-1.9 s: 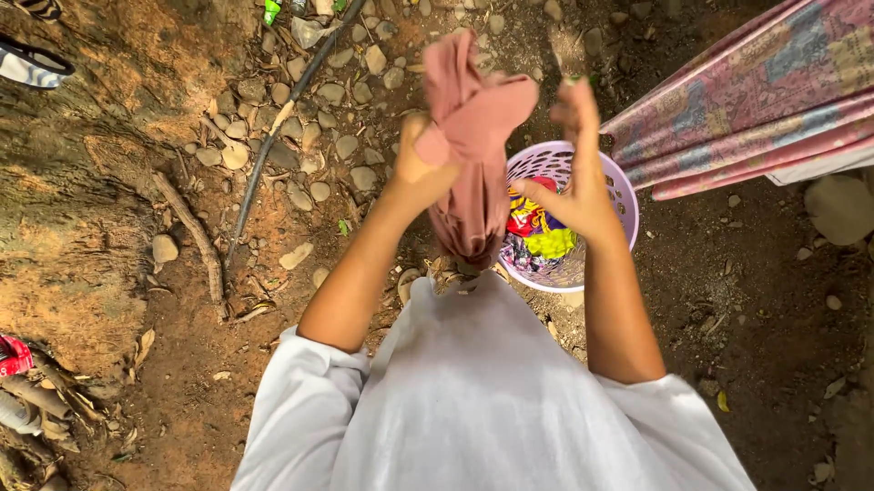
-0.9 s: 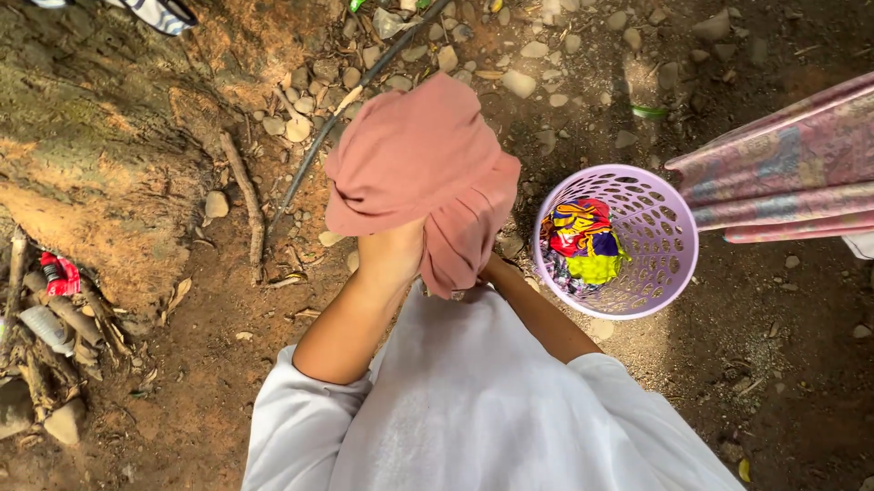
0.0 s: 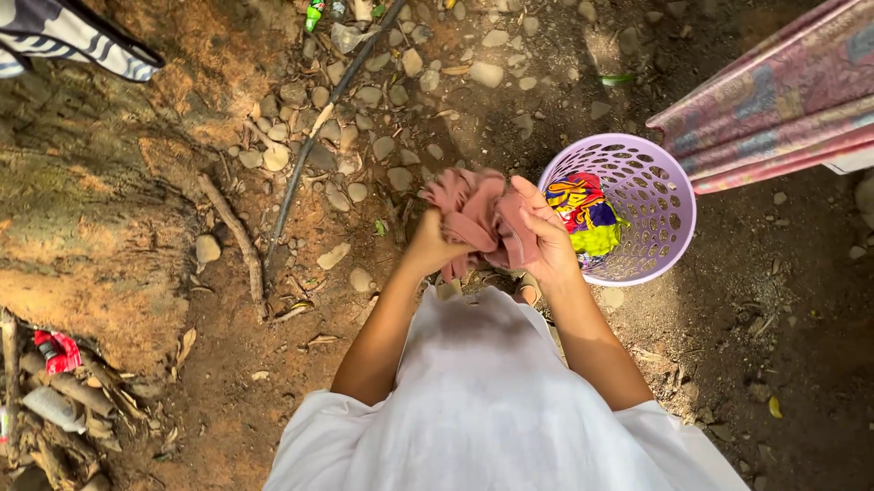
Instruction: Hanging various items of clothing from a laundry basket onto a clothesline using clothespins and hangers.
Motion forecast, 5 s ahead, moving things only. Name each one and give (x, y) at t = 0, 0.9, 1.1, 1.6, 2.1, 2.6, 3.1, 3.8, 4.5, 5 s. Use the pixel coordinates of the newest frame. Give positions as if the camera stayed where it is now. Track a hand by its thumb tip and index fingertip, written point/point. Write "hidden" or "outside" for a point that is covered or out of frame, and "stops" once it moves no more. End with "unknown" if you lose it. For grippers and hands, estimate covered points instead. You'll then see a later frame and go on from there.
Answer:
dusty pink garment: (481, 218) (511, 196) (507, 167) (513, 134) (520, 173) (524, 180) (515, 61) outside outside outside
left hand: (478, 245)/(455, 206) (469, 190)/(470, 151) (375, 163)/(391, 121) (245, 98)/(277, 127) (309, 161)/(307, 163) (550, 166)/(511, 102) outside unknown
right hand: (523, 213)/(518, 182) (634, 114)/(625, 112) (749, 57)/(749, 62) outside (806, 1)/(815, 18) (600, 87)/(636, 76) outside outside outside unknown

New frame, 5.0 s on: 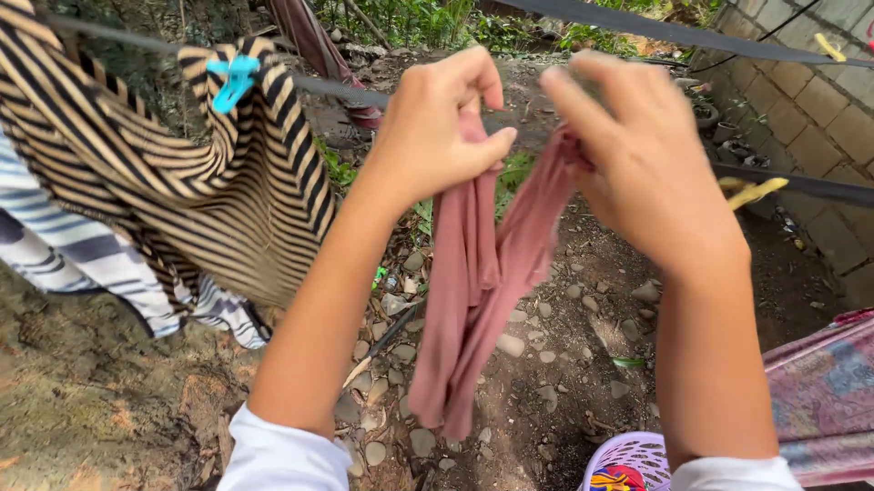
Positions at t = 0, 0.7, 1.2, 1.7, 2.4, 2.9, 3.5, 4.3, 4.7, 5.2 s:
dusty pink garment: (478, 273) (484, 310) (455, 309) (449, 271) (469, 297) (462, 296) (446, 363) stops
turquoise clothespin: (232, 79) (232, 79) (271, 42) (319, 66) (370, 92) (314, 140) hidden hidden hidden hidden
left hand: (508, 140)/(484, 111) (397, 293)/(370, 246) (329, 211)/(332, 203) (284, 18)/(300, 30) (334, 128)/(327, 95) (333, 159)/(308, 131) (364, 254)/(323, 227) outside outside outside
right hand: (580, 161)/(551, 78) (423, 213)/(421, 215) (263, 75)/(268, 32) (321, 31)/(310, 24) (382, 75)/(381, 64) (318, 114)/(320, 104) (544, 235)/(553, 203) outside outside outside/(617, 490)

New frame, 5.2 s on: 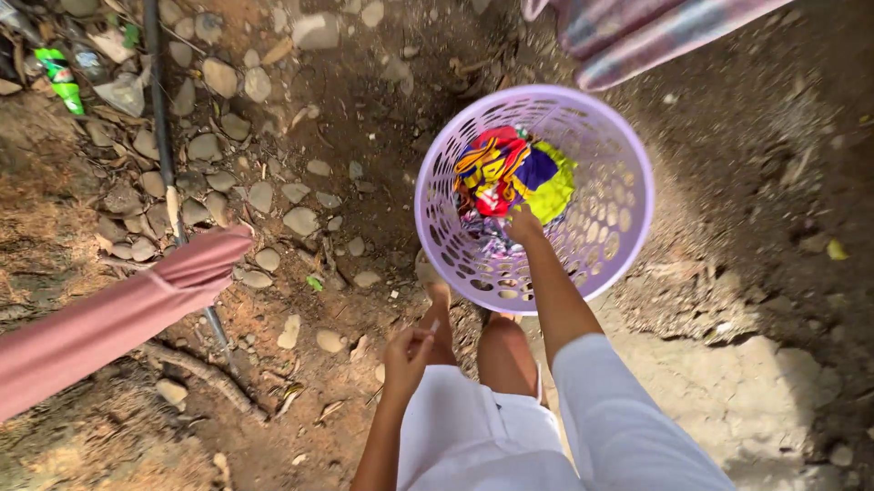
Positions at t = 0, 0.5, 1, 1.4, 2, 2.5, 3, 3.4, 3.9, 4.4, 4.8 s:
multicolored jersey with white inside and orange trim: (497, 169) (494, 183) (502, 314) (684, 387) (838, 373) outside outside outside outside outside outside
left hand: (430, 337)/(427, 335) (436, 314)/(435, 308) (502, 339)/(512, 313) (756, 486)/(713, 464) (777, 326)/(759, 294) outside outside outside outside outside unknown
right hand: (504, 228)/(509, 209) (496, 229)/(490, 233) (548, 382)/(542, 378) (684, 423)/(762, 369) outside outside outside outside outside outside outside

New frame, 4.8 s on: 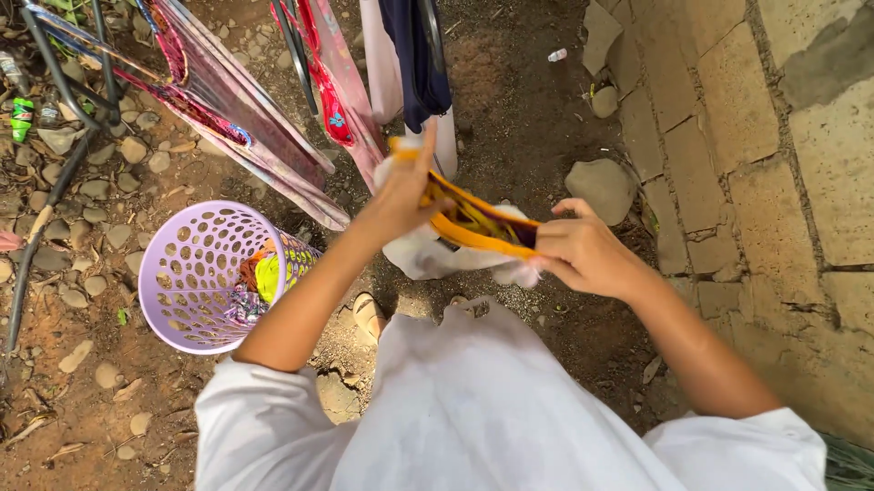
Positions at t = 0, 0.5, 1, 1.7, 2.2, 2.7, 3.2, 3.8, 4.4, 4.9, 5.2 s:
multicolored jersey with white inside and orange trim: (462, 225) (501, 238) (523, 232) (490, 198) (494, 202) (492, 207) (488, 200) (489, 220) (474, 280) (423, 282) (358, 270)
red plastic hanger: hidden hidden hidden outside outside outside (691, 32) (571, 150) (495, 215) (429, 216) (360, 202)
bright pink clothespin: hidden hidden hidden hidden hidden hidden outside (534, 97) (499, 194) (439, 203) (385, 210)
left hand: (437, 190)/(431, 118) (513, 251)/(481, 236) (518, 213)/(520, 197) (494, 178)/(488, 162) (479, 172)/(485, 156) (470, 180)/(488, 139) (488, 180)/(496, 137) (497, 205)/(490, 165) (488, 224)/(497, 240) (427, 233)/(436, 243) (331, 214)/(358, 224)
right hand: (531, 262)/(540, 262) (508, 221)/(496, 214) (587, 142)/(577, 139) outside outside outside (669, 115)/(696, 85) (614, 211)/(624, 188) (533, 224)/(516, 224) (445, 227)/(426, 213) (390, 229)/(383, 214)

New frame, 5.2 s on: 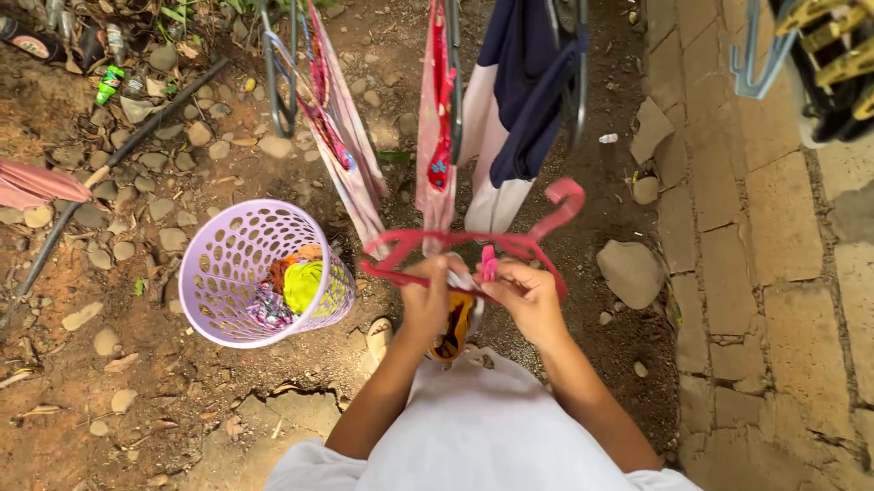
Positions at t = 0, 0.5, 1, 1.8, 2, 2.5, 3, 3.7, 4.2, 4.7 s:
multicolored jersey with white inside and orange trim: (455, 321) (375, 291) (380, 289) (444, 265) (463, 249) (527, 274) (506, 284) (516, 276) (515, 284) (518, 290)
red plastic hanger: (471, 254) (400, 228) (403, 241) (542, 262) (584, 305) (548, 273) (545, 282) (544, 282) (542, 290) (516, 278)
bright pink clothespin: (488, 265) outside hidden hidden hidden hidden hidden hidden hidden hidden
left hand: (444, 259)/(462, 273) (384, 237)/(399, 258) (396, 254)/(405, 273) (465, 244)/(461, 221) (454, 228)/(450, 193) (532, 281)/(525, 222) (487, 251)/(474, 242) (490, 265)/(494, 262) (482, 247)/(478, 250) (521, 281)/(510, 256)
right hand: (489, 284)/(484, 267) (521, 1)/(516, 8) unknown

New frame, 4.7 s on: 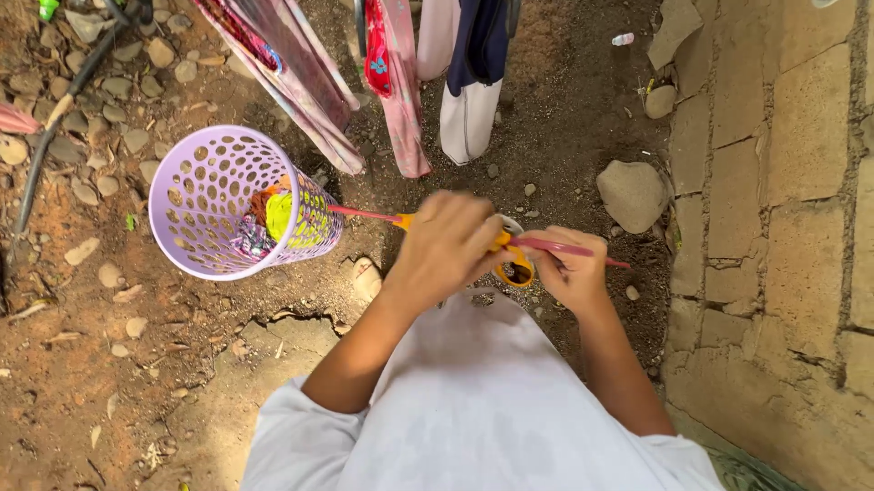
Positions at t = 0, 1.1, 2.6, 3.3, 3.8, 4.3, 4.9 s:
multicolored jersey with white inside and orange trim: (500, 254) (352, 276) (150, 345) (58, 273) outside outside outside
red plastic hanger: (498, 241) (322, 292) (134, 328) (33, 271) outside outside outside
left hand: (501, 247)/(487, 221) (266, 331)/(239, 351) (122, 345)/(102, 354) outside outside outside outside
right hand: (528, 240)/(524, 233) (426, 195)/(418, 194) (168, 284)/(138, 283) (120, 228)/(129, 230) outside outside outside

